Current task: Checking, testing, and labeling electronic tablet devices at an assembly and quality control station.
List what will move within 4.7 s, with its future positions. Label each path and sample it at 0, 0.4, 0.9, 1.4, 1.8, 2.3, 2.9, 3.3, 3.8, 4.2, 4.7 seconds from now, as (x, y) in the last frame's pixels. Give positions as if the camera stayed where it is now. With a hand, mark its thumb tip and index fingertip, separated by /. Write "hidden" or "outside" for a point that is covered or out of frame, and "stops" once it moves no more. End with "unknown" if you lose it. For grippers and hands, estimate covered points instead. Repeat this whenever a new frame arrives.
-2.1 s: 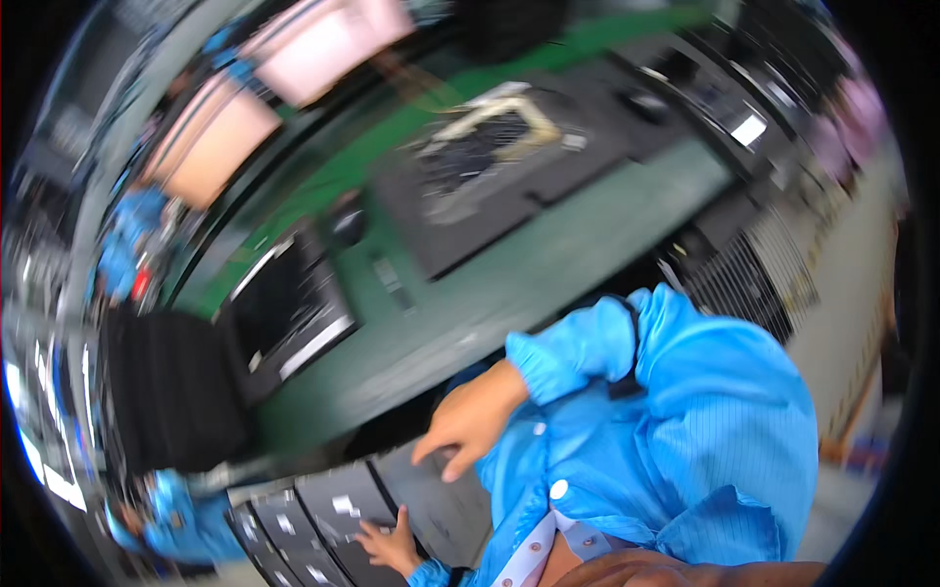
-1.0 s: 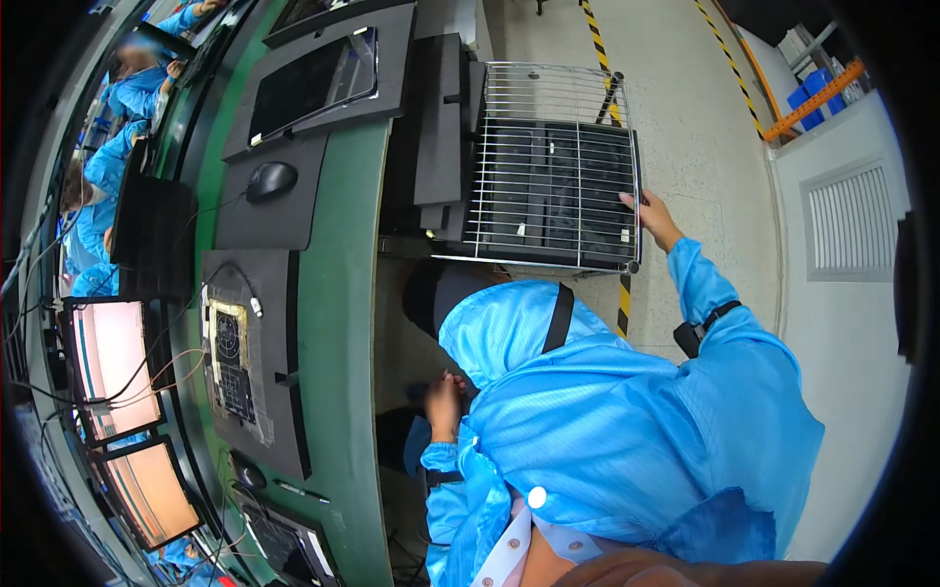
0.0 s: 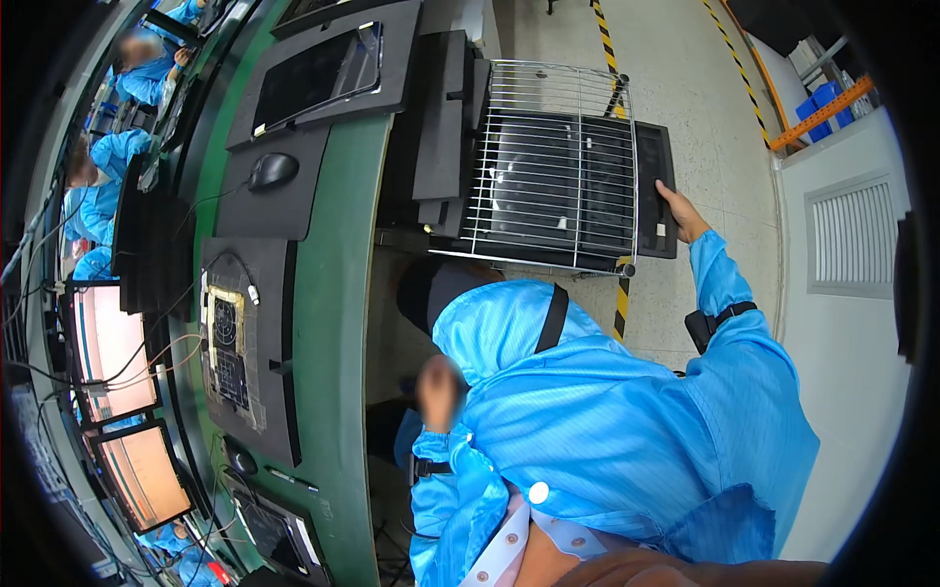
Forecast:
black foam two-slot tray: (585, 185) (568, 184) (569, 186) (620, 203) (640, 209) (650, 208) (642, 197) (698, 271) (710, 172) (549, 100) (456, 164)
film-wrapped black tablet: (627, 188) (607, 184) (606, 186) (669, 203) (686, 216) (695, 223) (683, 218) (710, 316) (707, 246) (555, 179) (547, 180)
film-wrapped black tablet: (536, 176) (529, 179) (524, 185) (565, 197) (585, 195) (596, 194) (598, 190) (691, 227) (712, 120) (541, 68) (530, 77)
left hand: (445, 363)/(446, 357) (429, 346)/(426, 347) (450, 331)/(447, 322) (574, 325)/(571, 296) (665, 273)/(641, 300) (640, 265)/(620, 271) (650, 251)/(631, 263) (676, 314)/(657, 289) (659, 194)/(621, 166) (477, 144)/(464, 133) (455, 357)/(452, 336)
right hand: (656, 179)/(643, 191) (630, 177)/(610, 184) (632, 176)/(613, 187) (704, 205)/(685, 207) (721, 225)/(703, 223) (733, 235)/(708, 230) (654, 145)/(655, 155) (745, 255)/(735, 264) (772, 201)/(753, 198) (617, 135)/(636, 113) (562, 144)/(570, 124)

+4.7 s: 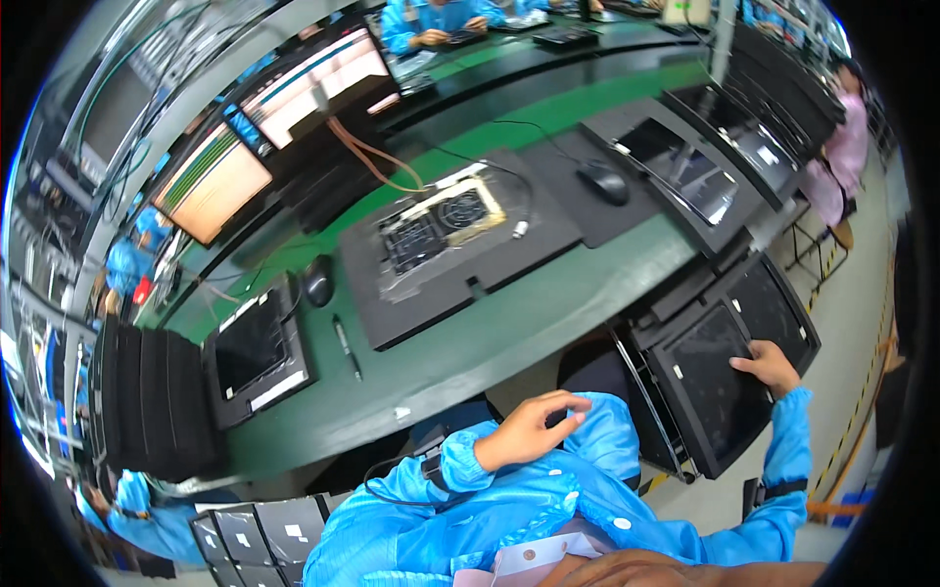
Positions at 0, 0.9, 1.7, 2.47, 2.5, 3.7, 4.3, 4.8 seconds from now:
film-wrapped black tablet: (717, 379) (341, 343) (385, 410) (401, 405) (401, 406) (459, 249) (465, 229) (433, 233)
black cable with white plug: (520, 229) (520, 241) (443, 329) (436, 367) (436, 369) (534, 197) (517, 186) (517, 186)
left hand: (581, 418)/(588, 404) (352, 397)/(358, 367) (345, 452)/(334, 441) (364, 446)/(356, 431) (365, 446)/(356, 429) (386, 236)/(356, 220) (446, 290)/(407, 256) (429, 307)/(396, 272)
right hand: (736, 366)/(748, 360) (532, 243)/(522, 233) (474, 321)/(453, 311) (477, 359)/(446, 360) (477, 360)/(445, 362) (527, 223)/(518, 233) (532, 244)/(540, 201) (417, 239)/(415, 223)

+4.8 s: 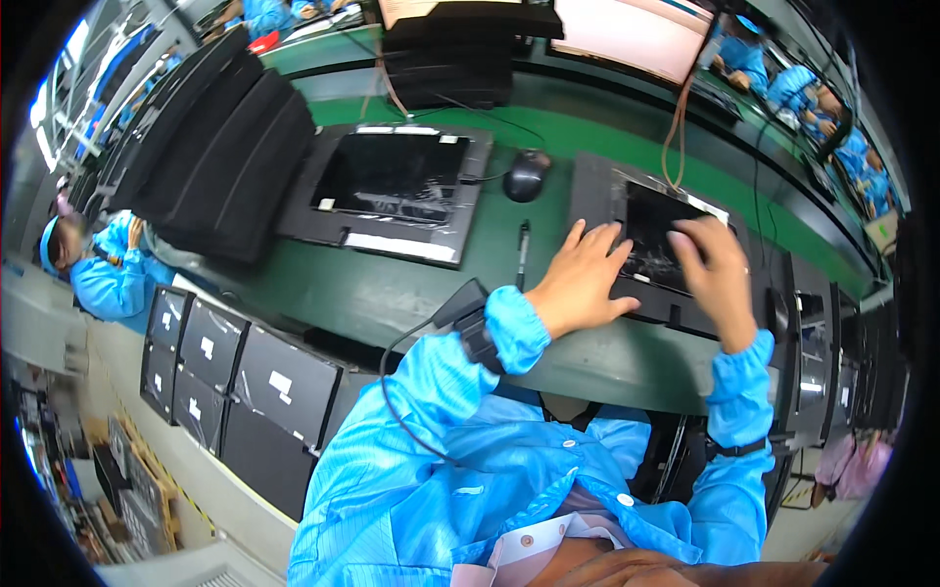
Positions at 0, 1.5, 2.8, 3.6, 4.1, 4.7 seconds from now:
film-wrapped tablet with gray back: (391, 176) (274, 454) hidden (269, 457) (269, 457) hidden
film-wrapped black tablet: (811, 352) (811, 352) (808, 345) (337, 302) (347, 280) (370, 355)
black cable with dark plug: (473, 181) (473, 181) (473, 181) (486, 220) (436, 247) (427, 324)
left hand: (628, 297)/(627, 243) (242, 458)/(249, 452) (583, 364)/(590, 360) (332, 338)/(331, 311) (319, 323)/(327, 313) (325, 379)/(318, 362)
right hand: (676, 241)/(682, 226) (509, 171)/(530, 150) (783, 347)/(799, 339) (512, 215)/(506, 205) (453, 260)/(446, 240) (487, 317)/(449, 304)

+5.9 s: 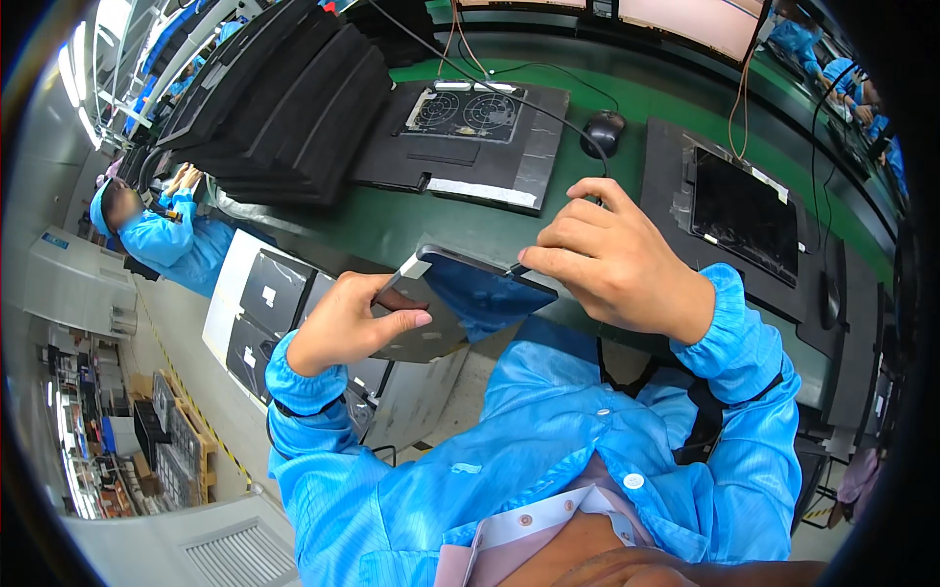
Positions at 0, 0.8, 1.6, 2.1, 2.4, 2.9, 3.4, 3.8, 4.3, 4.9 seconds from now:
film-wrapped black tablet: (463, 301) (448, 242) (482, 128) (485, 127) (478, 125) stops
black marker pen: (603, 213) (603, 213) hidden hidden (595, 241) (433, 318) (352, 332) (354, 334) (324, 401) (336, 339)
black cable with dark plug: (519, 270) (519, 208) hidden hidden (554, 130) stops
left hand: (428, 322)/(420, 301) (434, 247)/(437, 219) (448, 168)/(417, 127) (450, 163)/(421, 125) (440, 157)/(407, 120) (504, 374)/(505, 353) (317, 432)/(294, 427) (335, 433)/(303, 423) (337, 428)/(305, 422) (334, 426)/(297, 423)
right hand: (559, 270)/(538, 261) (522, 257)/(524, 211) (532, 122)/(518, 130) (532, 180)/(552, 166) (597, 199)/(610, 178) (457, 324)/(455, 302) (353, 332)/(363, 338) (367, 337)/(366, 331) (330, 410)/(327, 405) (352, 313)/(345, 297)

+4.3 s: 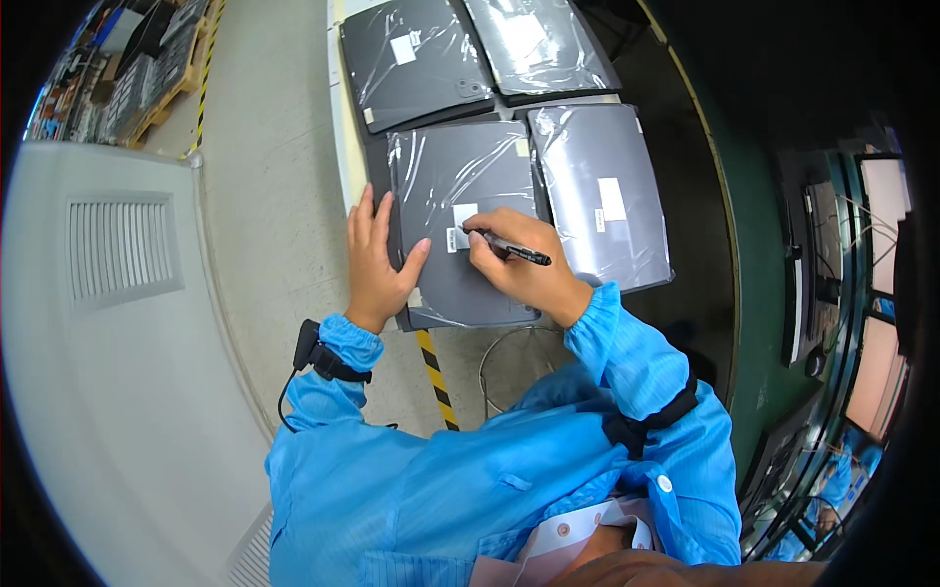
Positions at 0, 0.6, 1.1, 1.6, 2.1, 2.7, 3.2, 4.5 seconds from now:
film-wrapped tablet with gray back: (464, 223) (464, 223) (472, 235) (389, 61) hidden hidden (533, 80) (533, 80)
film-wrapped tablet with gray back: (602, 198) (602, 198) (610, 198) (514, 37) hidden hidden (612, 46) (612, 46)
dark foam sheet: (538, 205) (538, 205) (546, 217) (453, 58) hidden hidden hidden hidden
dark foam sheet: (718, 578) (718, 578) (718, 578) (718, 578) (718, 578) outside (772, 433) (717, 378)
black marker pen: (513, 248) (641, 231) (665, 251) (663, 142) (709, 564) (710, 524) (706, 465) (719, 429)
left hand: (424, 243)/(387, 194) (422, 238)/(377, 186) (418, 265)/(362, 210) (352, 76)/(333, 54) (582, 144)/(576, 132) (733, 430)/(741, 429) (675, 421)/(690, 417) (705, 387)/(714, 397)
right hand: (474, 242)/(473, 229) (636, 200)/(648, 178) (652, 236)/(672, 215) (643, 148)/(660, 100) (711, 554)/(721, 565) outside (711, 468)/(716, 479) (741, 443)/(762, 430)

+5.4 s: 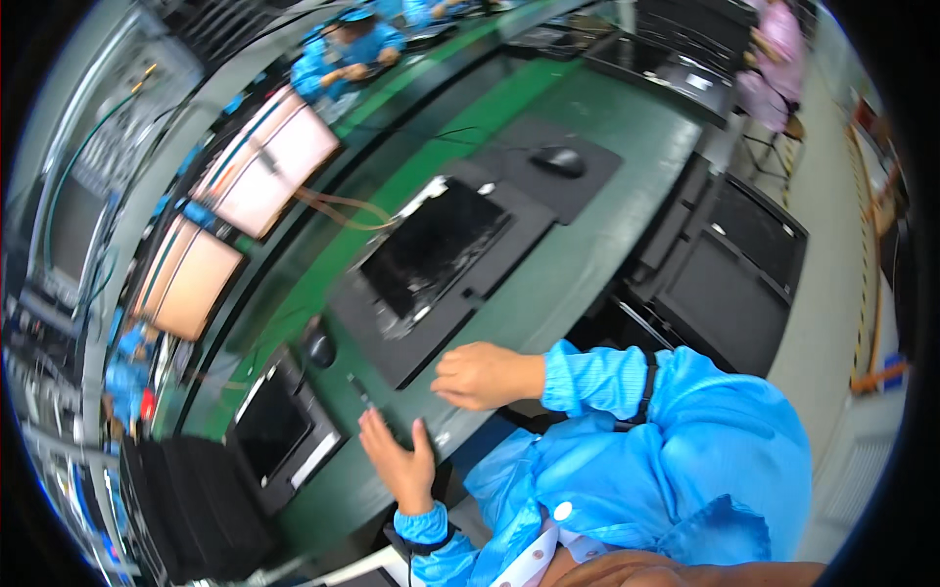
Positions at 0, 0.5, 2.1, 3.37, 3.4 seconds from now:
black marker pen: (367, 401) (367, 401) (373, 411) (376, 426) (377, 423)
foam sheet loaded with tablets: (555, 38) (555, 38) (555, 38) (520, 70) (532, 70)
left hand: (418, 423)/(372, 410) (402, 420)/(365, 402) (398, 417)/(386, 404) (394, 430)/(384, 419) (394, 430)/(383, 418)
right hand: (447, 398)/(448, 391) (445, 397)/(451, 391) (522, 239)/(510, 155) (570, 66)/(568, 71) (581, 67)/(578, 73)

